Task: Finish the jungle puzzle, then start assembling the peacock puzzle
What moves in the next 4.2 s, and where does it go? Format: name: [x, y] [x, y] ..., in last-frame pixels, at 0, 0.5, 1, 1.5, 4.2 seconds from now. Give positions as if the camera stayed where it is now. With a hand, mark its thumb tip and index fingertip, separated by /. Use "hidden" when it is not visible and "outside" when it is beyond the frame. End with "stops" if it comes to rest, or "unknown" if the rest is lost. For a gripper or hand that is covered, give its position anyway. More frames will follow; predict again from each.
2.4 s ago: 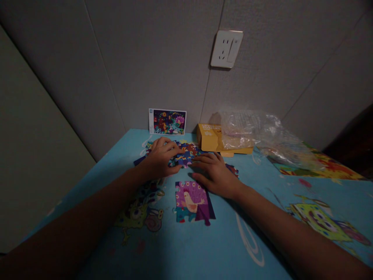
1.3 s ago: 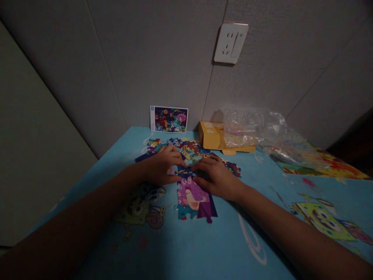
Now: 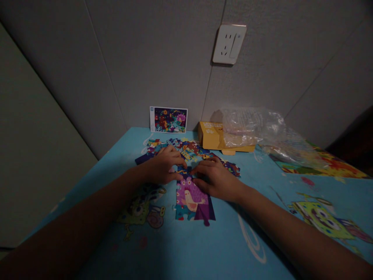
left hand: [182, 179]/[186, 171] [183, 178]/[183, 182] [182, 174]/[183, 169] [181, 179]/[182, 169] [182, 170]/[180, 165]
right hand: [195, 180]/[190, 177] [194, 183]/[186, 185] [194, 184]/[188, 185] [196, 182]/[191, 179] [198, 178]/[193, 178]

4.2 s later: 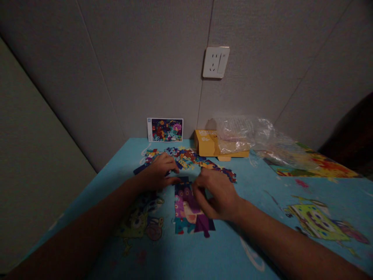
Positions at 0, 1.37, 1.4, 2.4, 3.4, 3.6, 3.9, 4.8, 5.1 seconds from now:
purple and teal puzzle piece with pink spot: hidden [191, 174] [191, 174] [203, 159] hidden hidden hidden hidden hidden
left hand: [179, 177]/[177, 173] [183, 180]/[184, 173] [183, 180]/[183, 174] [178, 175]/[176, 176] [155, 151]/[152, 155] [154, 152]/[149, 149] [170, 166]/[169, 157] [165, 156]/[159, 147] [157, 155]/[157, 151]
right hand: [194, 186]/[190, 186] [193, 175]/[199, 180] [193, 175]/[200, 180] [205, 162]/[207, 165] [196, 175]/[194, 172] [196, 176]/[193, 172] [195, 177]/[192, 173] [194, 178]/[191, 176] [194, 179]/[192, 179]

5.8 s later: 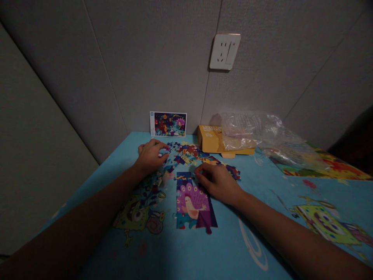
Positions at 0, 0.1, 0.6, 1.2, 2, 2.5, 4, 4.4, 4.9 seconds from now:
teal and white puzzle piece: hidden hidden hidden hidden hidden hidden [186, 172] [186, 173] [163, 149]
left hand: [167, 154]/[168, 148] [168, 154]/[169, 147] [171, 166]/[172, 157] [164, 146]/[163, 145] [165, 187]/[164, 175] [165, 186]/[165, 174] [187, 169]/[188, 166] [182, 172]/[191, 169] [157, 148]/[159, 140]
right hand: [199, 175]/[196, 178] [199, 175]/[196, 177] [198, 175]/[196, 178] [198, 175]/[196, 178] [199, 176]/[196, 179] [198, 176]/[196, 179] [195, 183]/[200, 188] [195, 184]/[200, 188] [212, 172]/[199, 170]

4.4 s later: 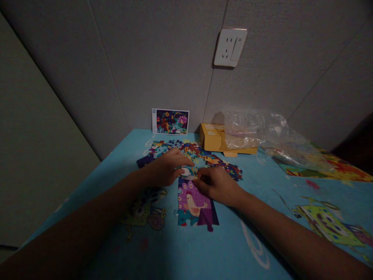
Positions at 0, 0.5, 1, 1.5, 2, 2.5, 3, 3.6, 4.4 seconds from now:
teal and white puzzle piece: [188, 171] [165, 147] hidden hidden hidden hidden hidden hidden hidden
left hand: [184, 169]/[193, 167] [159, 146]/[161, 137] [164, 147]/[165, 141] [185, 168]/[185, 162] [184, 163]/[181, 155] [180, 149]/[177, 152] [167, 141]/[168, 143] [171, 148]/[171, 137] [193, 173]/[207, 153]
right hand: [197, 182]/[201, 186] [214, 171]/[201, 168] [211, 170]/[201, 171] [211, 172]/[200, 174] [211, 173]/[199, 175] [212, 174]/[199, 175] [213, 173]/[200, 175] [213, 174]/[201, 174] [200, 165]/[202, 172]

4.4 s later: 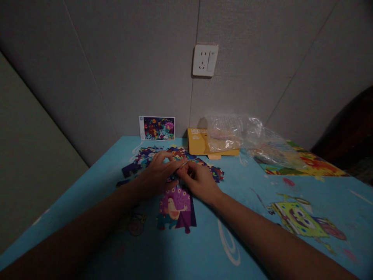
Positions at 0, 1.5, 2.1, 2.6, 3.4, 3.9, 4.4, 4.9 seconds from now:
blue and purple puzzle piece: hidden [177, 172] [175, 176] [173, 186] [159, 189] [159, 192] [158, 192] [156, 199]
left hand: [175, 178]/[186, 159] [168, 179]/[180, 165] [168, 183]/[176, 177] [168, 183]/[169, 180] [154, 198]/[156, 192] [152, 198]/[157, 191] [154, 197]/[159, 184] [159, 200]/[157, 188]
right hand: [181, 171]/[183, 177] [180, 175]/[183, 170] [177, 176]/[179, 166] [177, 185]/[172, 176] [176, 187]/[171, 183] [176, 187]/[171, 185] stops

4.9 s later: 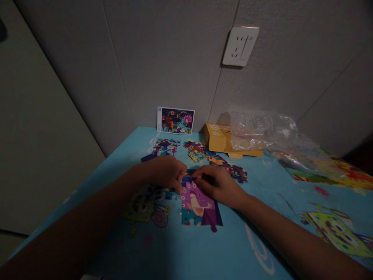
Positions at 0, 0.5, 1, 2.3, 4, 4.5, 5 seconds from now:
left hand: [180, 192]/[177, 181] [168, 140]/[165, 143] unknown
right hand: [199, 181]/[193, 180] [201, 179]/[197, 173] [205, 182]/[200, 181] [211, 192]/[207, 190] unknown

